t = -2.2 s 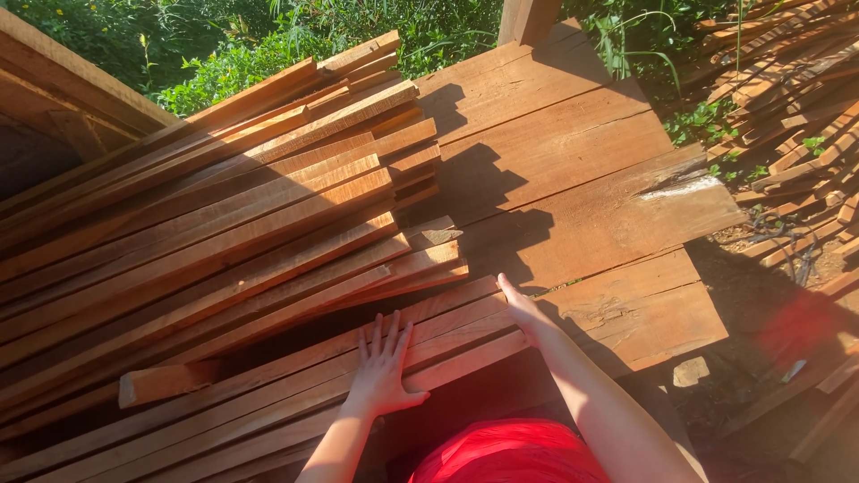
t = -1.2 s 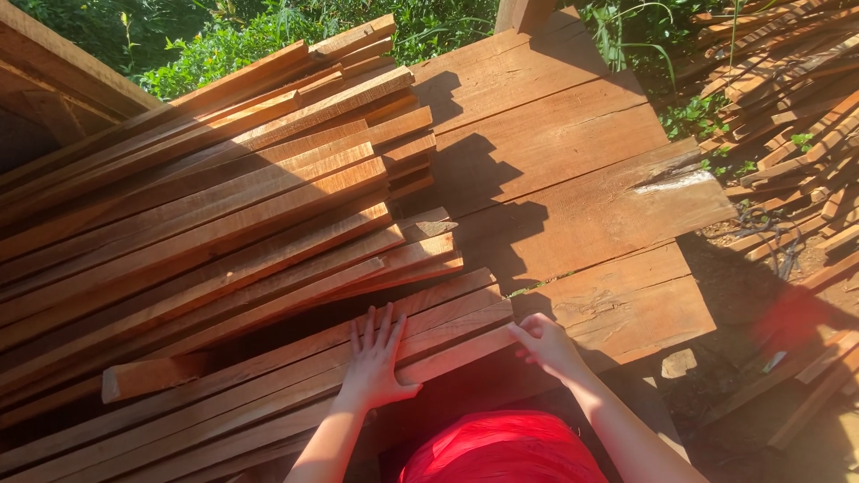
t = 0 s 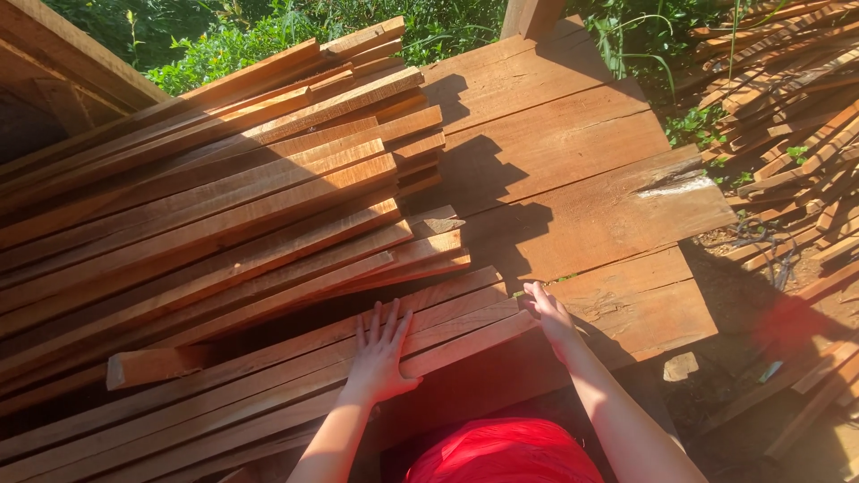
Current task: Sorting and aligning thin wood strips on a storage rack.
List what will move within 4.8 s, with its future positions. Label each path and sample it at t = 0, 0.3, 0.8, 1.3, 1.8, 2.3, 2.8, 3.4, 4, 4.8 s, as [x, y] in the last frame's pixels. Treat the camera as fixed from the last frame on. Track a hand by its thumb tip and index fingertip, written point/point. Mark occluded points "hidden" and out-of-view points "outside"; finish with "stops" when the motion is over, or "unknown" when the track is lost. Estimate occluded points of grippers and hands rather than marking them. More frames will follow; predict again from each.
long thin wood strip: [279, 417] [275, 423] [150, 479] [150, 479] [150, 479] [150, 479] [150, 479] [150, 479] [150, 479] hidden
thin wood strip with a rough end: hidden hidden hidden outside outside outside outside outside outside [155, 474]
left hand: [419, 383]/[407, 309] [411, 382]/[408, 309] [399, 397]/[383, 325] [195, 450]/[198, 414] outside/[105, 455] outside/[100, 469] outside/[99, 469] outside outside outside
right hand: [538, 284]/[527, 284] [514, 276]/[502, 296] [421, 343]/[431, 309] [265, 450]/[261, 404] [230, 476]/[216, 427] outside/[178, 438] [152, 479]/[167, 433] outside outside outside/[111, 481]

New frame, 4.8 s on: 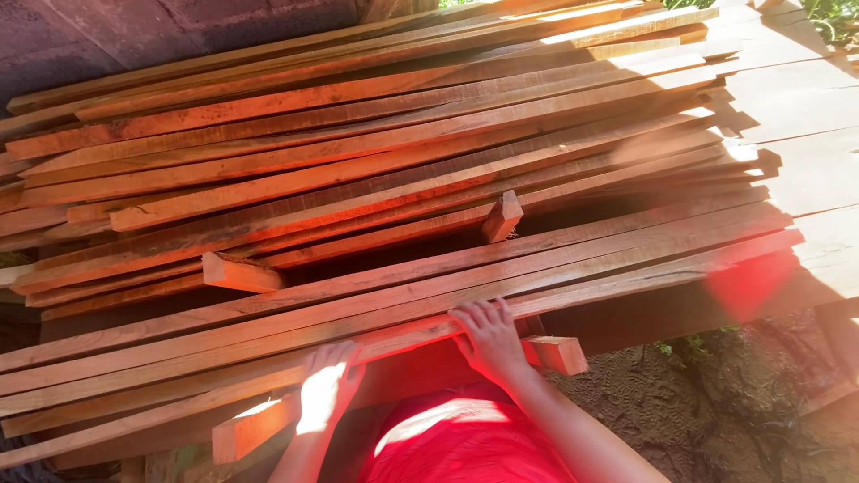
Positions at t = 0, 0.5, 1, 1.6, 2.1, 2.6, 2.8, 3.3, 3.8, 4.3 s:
thin wood strip with a rough end: [389, 343] [406, 340] [404, 331] [412, 330] [414, 331] [413, 327] [418, 328] [428, 328] [414, 338] [399, 340]
long thin wood strip: [376, 278] [376, 278] [376, 278] [376, 278] [376, 278] [376, 278] [376, 278] [376, 278] [376, 278] [353, 305]
left hand: [359, 365]/[357, 345] [395, 357]/[396, 328] [396, 344]/[396, 327] [402, 349]/[387, 303] [401, 347]/[384, 301] [398, 346]/[382, 300] [397, 347]/[382, 302] [405, 344]/[378, 296] [410, 350]/[390, 295] [381, 365]/[363, 371]
right hand: [460, 335]/[459, 307] [449, 343]/[444, 321] [455, 335]/[451, 312] [456, 337]/[451, 314] [468, 327]/[466, 307] [464, 326]/[461, 306] [465, 326]/[460, 306] [453, 333]/[453, 283] [430, 349]/[420, 288] [364, 279]/[397, 265]

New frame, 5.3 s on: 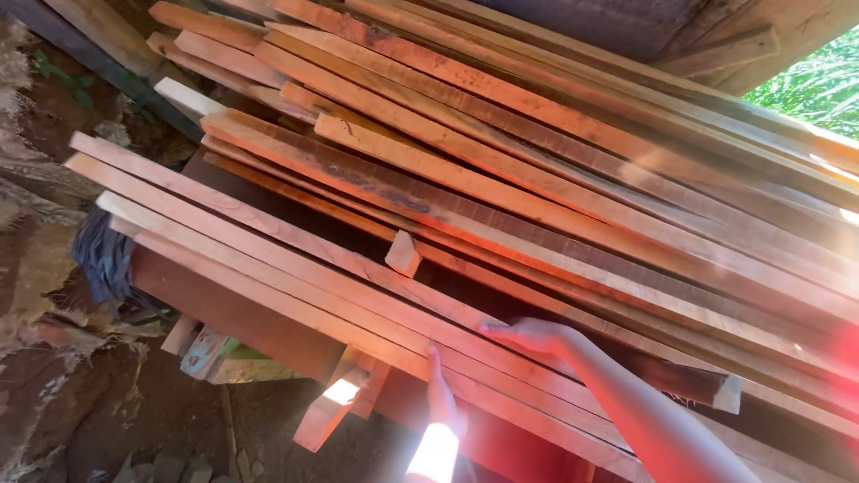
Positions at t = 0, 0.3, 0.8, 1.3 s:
thin wood strip with a rough end: [403, 358] [402, 356] [389, 331] [372, 326]
long thin wood strip: [369, 271] [358, 269] [335, 242] [322, 234]
left hand: [430, 353]/[440, 352] [410, 363]/[421, 365] [301, 334]/[311, 324] [294, 283]/[323, 288]
right hand: [483, 328]/[490, 344] [468, 332]/[491, 308] [302, 252]/[333, 226] [287, 220]/[319, 244]

